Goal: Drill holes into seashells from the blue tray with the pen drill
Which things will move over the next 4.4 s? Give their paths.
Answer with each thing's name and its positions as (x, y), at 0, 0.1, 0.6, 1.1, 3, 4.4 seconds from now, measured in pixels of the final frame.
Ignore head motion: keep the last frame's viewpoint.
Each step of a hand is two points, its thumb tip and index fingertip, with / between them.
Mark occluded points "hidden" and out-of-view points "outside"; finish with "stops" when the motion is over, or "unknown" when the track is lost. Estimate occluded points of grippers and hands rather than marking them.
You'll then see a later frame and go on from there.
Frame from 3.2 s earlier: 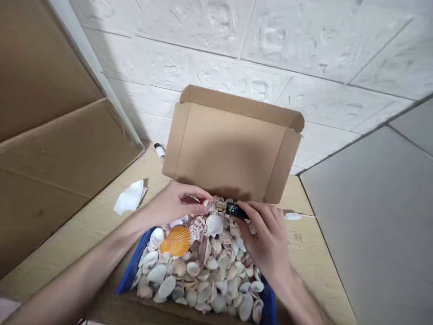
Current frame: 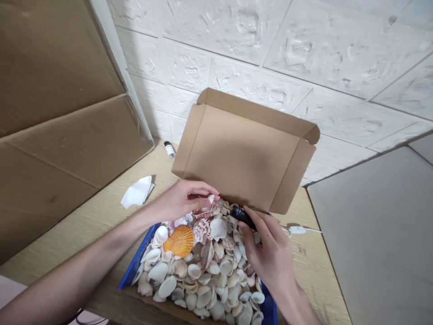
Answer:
black pen drill: (242, 216) (241, 216) (244, 217) (240, 220) (236, 222) (231, 224)
small white seashell: (212, 199) (211, 199) (211, 205) (210, 207) (211, 210) (214, 212)
left hand: (214, 201)/(219, 198) (215, 204)/(217, 199) (214, 211)/(219, 207) (212, 212)/(215, 211) (213, 215)/(214, 212) (217, 220)/(220, 213)
right hand: (244, 223)/(242, 207) (244, 223)/(242, 207) (249, 223)/(247, 207) (243, 226)/(240, 210) (237, 228)/(236, 212) (232, 233)/(230, 213)

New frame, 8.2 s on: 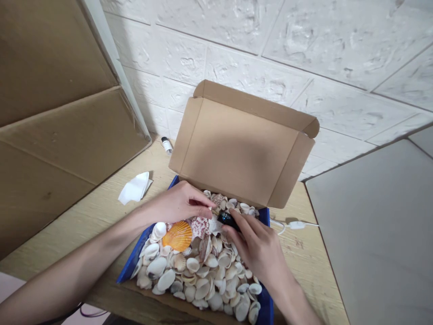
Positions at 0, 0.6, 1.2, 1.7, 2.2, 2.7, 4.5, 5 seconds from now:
black pen drill: (229, 219) (230, 220) (231, 218) (233, 216) (239, 214) (238, 214) (237, 216) (235, 218)
small white seashell: (210, 208) (212, 207) (212, 208) (211, 202) (207, 189) (209, 195) hidden (208, 202)
left hand: (212, 212)/(215, 207) (213, 212)/(218, 207) (214, 216)/(222, 204) (212, 207)/(219, 201) (210, 194)/(215, 190) (210, 200)/(217, 193) unknown
right hand: (229, 226)/(229, 209) (230, 227)/(231, 209) (231, 226)/(231, 208) (233, 224)/(234, 206) (238, 220)/(238, 205) (237, 220)/(238, 206) (239, 222)/(237, 206) (234, 224)/(236, 208)

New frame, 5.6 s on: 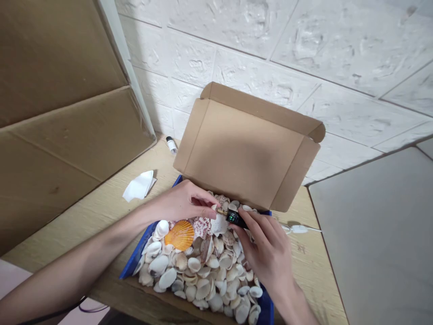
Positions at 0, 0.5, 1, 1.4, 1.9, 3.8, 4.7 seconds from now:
right hand: (237, 224)/(239, 210) (243, 223)/(240, 210) (226, 232)/(231, 210) (230, 230)/(232, 210) (235, 225)/(237, 208) (238, 224)/(239, 208) (244, 221)/(241, 205)

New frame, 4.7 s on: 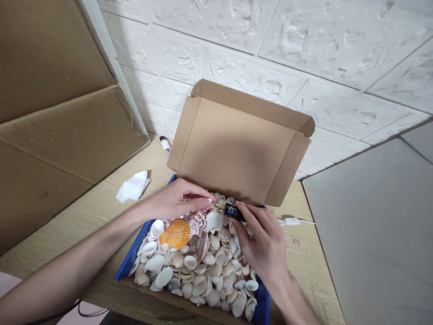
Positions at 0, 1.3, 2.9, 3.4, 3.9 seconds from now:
right hand: (238, 217)/(234, 202) (232, 221)/(234, 203) (236, 220)/(233, 203) (229, 225)/(230, 207) (235, 219)/(236, 203)

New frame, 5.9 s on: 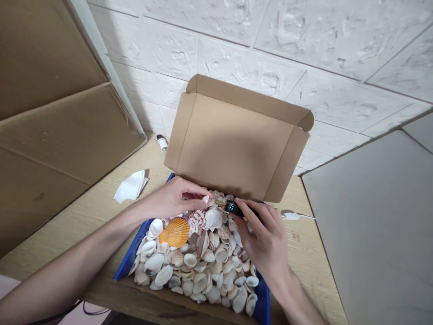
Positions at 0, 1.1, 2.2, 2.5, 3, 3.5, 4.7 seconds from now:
black pen drill: (235, 209) (235, 209) (234, 210) (233, 209) (234, 210) (233, 210) (228, 216)
left hand: (209, 203)/(213, 201) (209, 203)/(218, 194) (209, 202)/(217, 196) (209, 202)/(215, 198) unknown
right hand: (240, 214)/(234, 199) (235, 215)/(235, 200) (233, 216)/(234, 201) (232, 216)/(234, 201) (233, 217)/(233, 201) (233, 217)/(233, 201) (227, 223)/(227, 206)

